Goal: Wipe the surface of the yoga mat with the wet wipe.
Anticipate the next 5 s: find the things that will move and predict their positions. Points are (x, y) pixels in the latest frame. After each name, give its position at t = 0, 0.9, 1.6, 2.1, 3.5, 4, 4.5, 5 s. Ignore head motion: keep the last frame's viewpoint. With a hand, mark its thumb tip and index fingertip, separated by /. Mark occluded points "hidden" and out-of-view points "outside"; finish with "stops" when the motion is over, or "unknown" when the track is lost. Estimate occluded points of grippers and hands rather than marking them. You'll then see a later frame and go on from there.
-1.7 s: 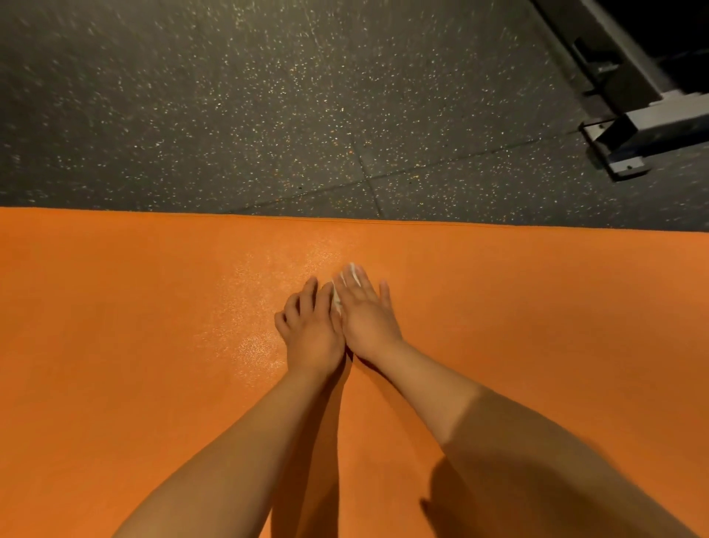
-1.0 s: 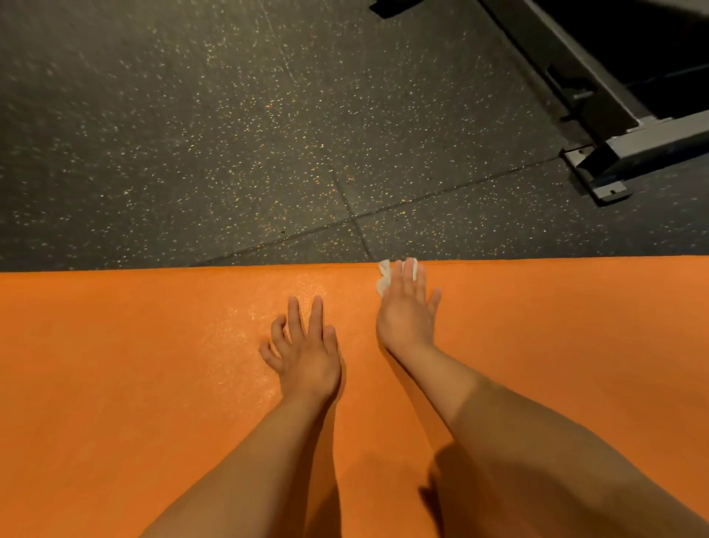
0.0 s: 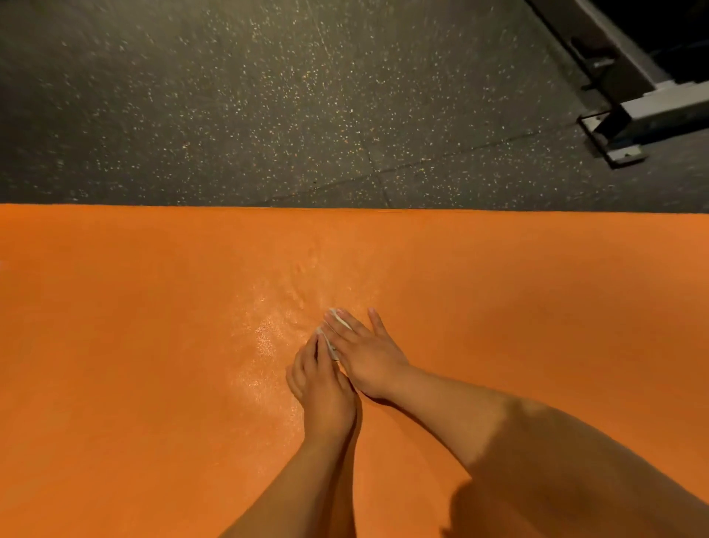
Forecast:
white wet wipe: (336, 333) (445, 518) outside (435, 535) (333, 472) (335, 438) (369, 467) (400, 477)
orange yoga mat: (360, 383) (360, 383) (360, 383) (396, 353) (413, 408) stops
left hand: (332, 365)/(320, 334) outside/(412, 518) outside outside (345, 503)/(327, 462) (346, 470)/(329, 432) (381, 501)/(364, 458) (410, 515)/(396, 469)
right hand: (340, 353)/(324, 320) outside/(437, 488) outside/(457, 521) outside/(436, 504) (420, 534)/(412, 472) (429, 518)/(420, 468) (446, 537)/(441, 482) outside/(460, 510)

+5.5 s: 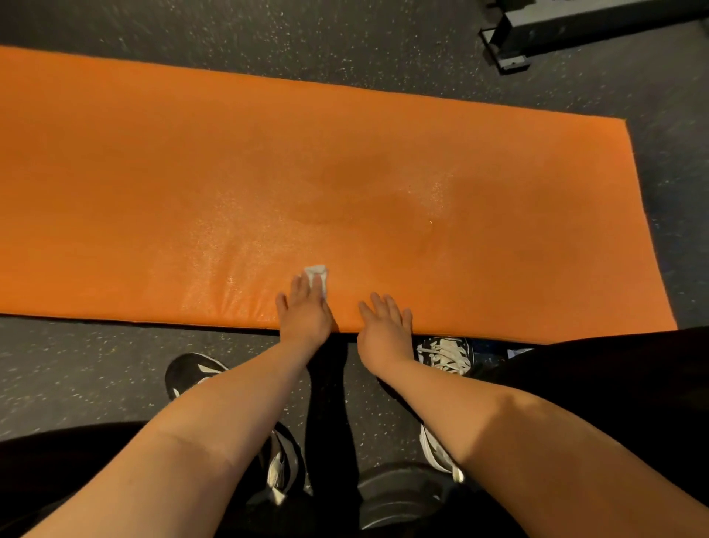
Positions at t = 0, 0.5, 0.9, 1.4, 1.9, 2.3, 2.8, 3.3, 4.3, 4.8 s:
white wet wipe: (317, 277) (313, 283) (282, 283) (263, 277) (259, 295) (285, 302) (311, 303) (332, 307) (325, 269) (338, 268)
left hand: (319, 298)/(314, 273) (314, 304)/(310, 279) (281, 304)/(278, 279) (269, 301)/(262, 278) (269, 319)/(257, 294) (293, 328)/(284, 300) (310, 332)/(308, 301) (327, 336)/(331, 305) (306, 316)/(295, 285) (308, 328)/(303, 299)
right hand: (366, 326)/(364, 296) (350, 317)/(344, 292) (311, 308)/(303, 282) (283, 310)/(274, 281) (292, 317)/(280, 290) (320, 325)/(305, 296) (335, 324)/(330, 295) (341, 314)/(346, 290) (337, 290)/(328, 252) (331, 287)/(329, 265)

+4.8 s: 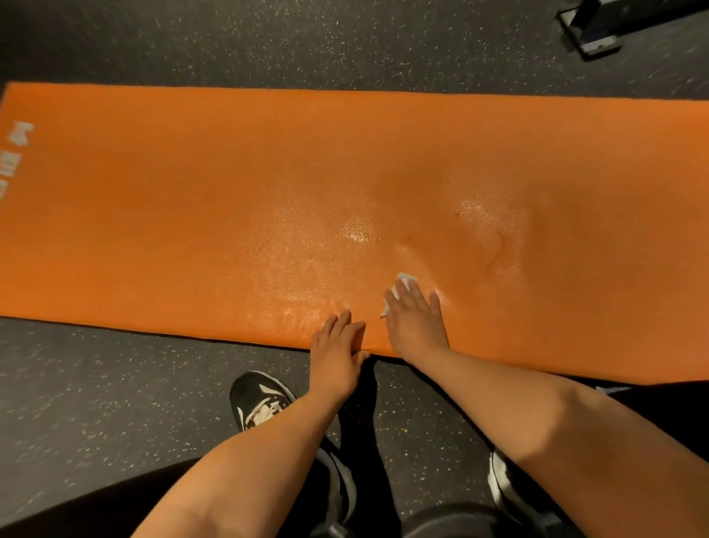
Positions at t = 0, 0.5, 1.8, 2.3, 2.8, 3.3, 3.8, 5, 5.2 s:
white wet wipe: (398, 289) (398, 308) (404, 323) (392, 322) (398, 322) (388, 345) (380, 323) (371, 237) (368, 242)
orange yoga mat: (374, 219) (381, 222) (391, 239) (389, 233) (381, 229) (389, 241) (378, 238) stops
left hand: (366, 351)/(361, 321) (360, 341)/(363, 332) (383, 346)/(375, 329) (374, 361)/(373, 332) (367, 348)/(368, 348) (363, 361)/(365, 362) (376, 354)/(374, 324) (354, 281)/(340, 255) (355, 283)/(342, 258)
right hand: (390, 310)/(387, 285) (398, 335)/(384, 309) (409, 353)/(400, 323) (400, 355)/(388, 323) (398, 343)/(392, 324) (392, 363)/(385, 347) (392, 349)/(377, 325) (378, 267)/(368, 233) (388, 267)/(367, 236)

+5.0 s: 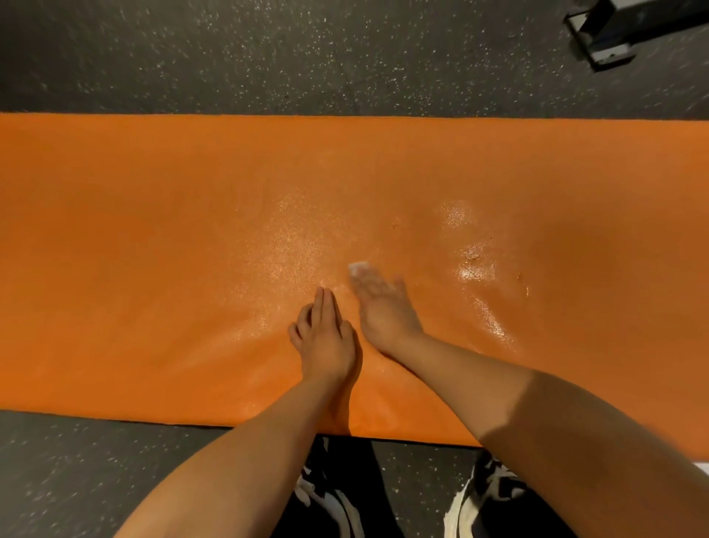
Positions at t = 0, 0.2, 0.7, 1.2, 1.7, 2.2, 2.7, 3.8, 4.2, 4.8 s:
white wet wipe: (359, 270) (356, 274) (404, 263) (414, 253) (375, 222) (351, 229) (363, 209) (420, 143) (434, 120) (339, 129)
left hand: (340, 321)/(324, 289) (341, 323)/(326, 292) (345, 324)/(335, 294) (344, 310)/(342, 282) (349, 270)/(345, 241) (348, 265)/(342, 241) (350, 237)/(342, 210) (350, 189)/(342, 166) (357, 166)/(348, 144) (326, 164)/(314, 137)
right hand: (367, 304)/(356, 265) (378, 303)/(355, 268) (399, 300)/(396, 261) (394, 284)/(406, 253) (365, 255)/(370, 222) (352, 258)/(345, 229) (367, 236)/(359, 201) (413, 182)/(416, 142) (430, 158)/(436, 118) (351, 161)/(335, 127)

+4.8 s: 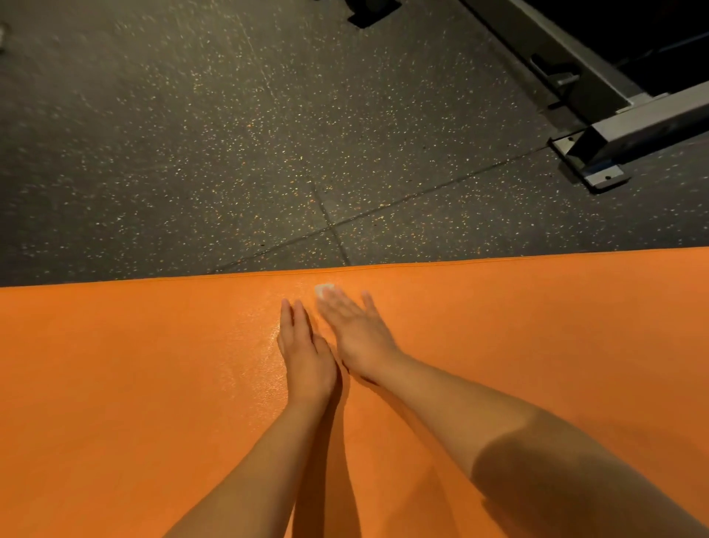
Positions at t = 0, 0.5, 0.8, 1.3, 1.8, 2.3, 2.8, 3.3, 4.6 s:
white wet wipe: (325, 291) (388, 300) (407, 363) (434, 514) outside outside outside hidden outside
orange yoga mat: (366, 438) (366, 438) (366, 438) (366, 438) (366, 438) (366, 438) (356, 505) outside outside
left hand: (312, 335)/(296, 302) (378, 358)/(367, 327) (387, 425)/(374, 383) outside outside outside outside outside outside
right hand: (342, 326)/(320, 289) (405, 339)/(385, 299) (425, 405)/(403, 365) outside/(425, 511) outside outside outside outside outside

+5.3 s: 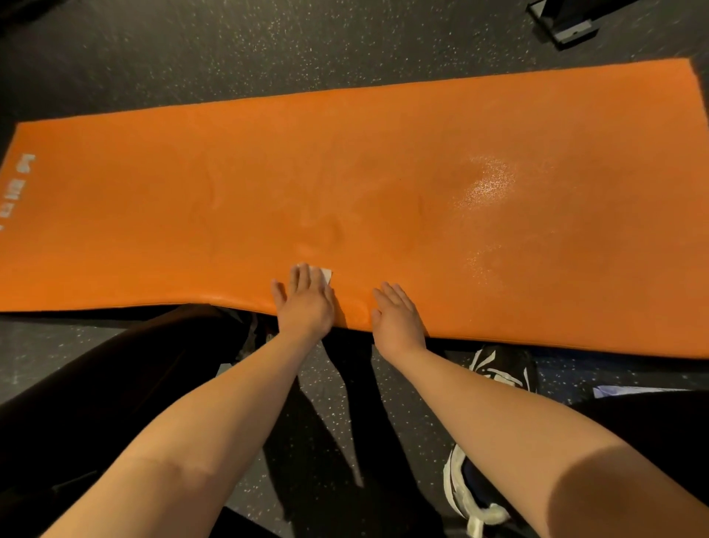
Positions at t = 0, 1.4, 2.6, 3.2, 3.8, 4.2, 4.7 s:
white wet wipe: (323, 276) (374, 283) (408, 304) (402, 308) (412, 329) (460, 293) (440, 277)
orange yoga mat: (349, 204) (349, 204) (323, 211) (343, 221) (322, 252) (334, 243) (334, 243)
left hand: (325, 284)/(311, 266) (375, 293)/(365, 271) (358, 318)/(363, 306) (362, 312)/(371, 308) (395, 352)/(399, 339) (387, 343)/(378, 316) (382, 332)/(377, 312)
right hand: (376, 305)/(377, 285) (423, 317)/(422, 296) (409, 312)/(411, 289) (399, 319)/(395, 299) (412, 362)/(401, 329) (443, 322)/(448, 289) (434, 313)/(433, 273)

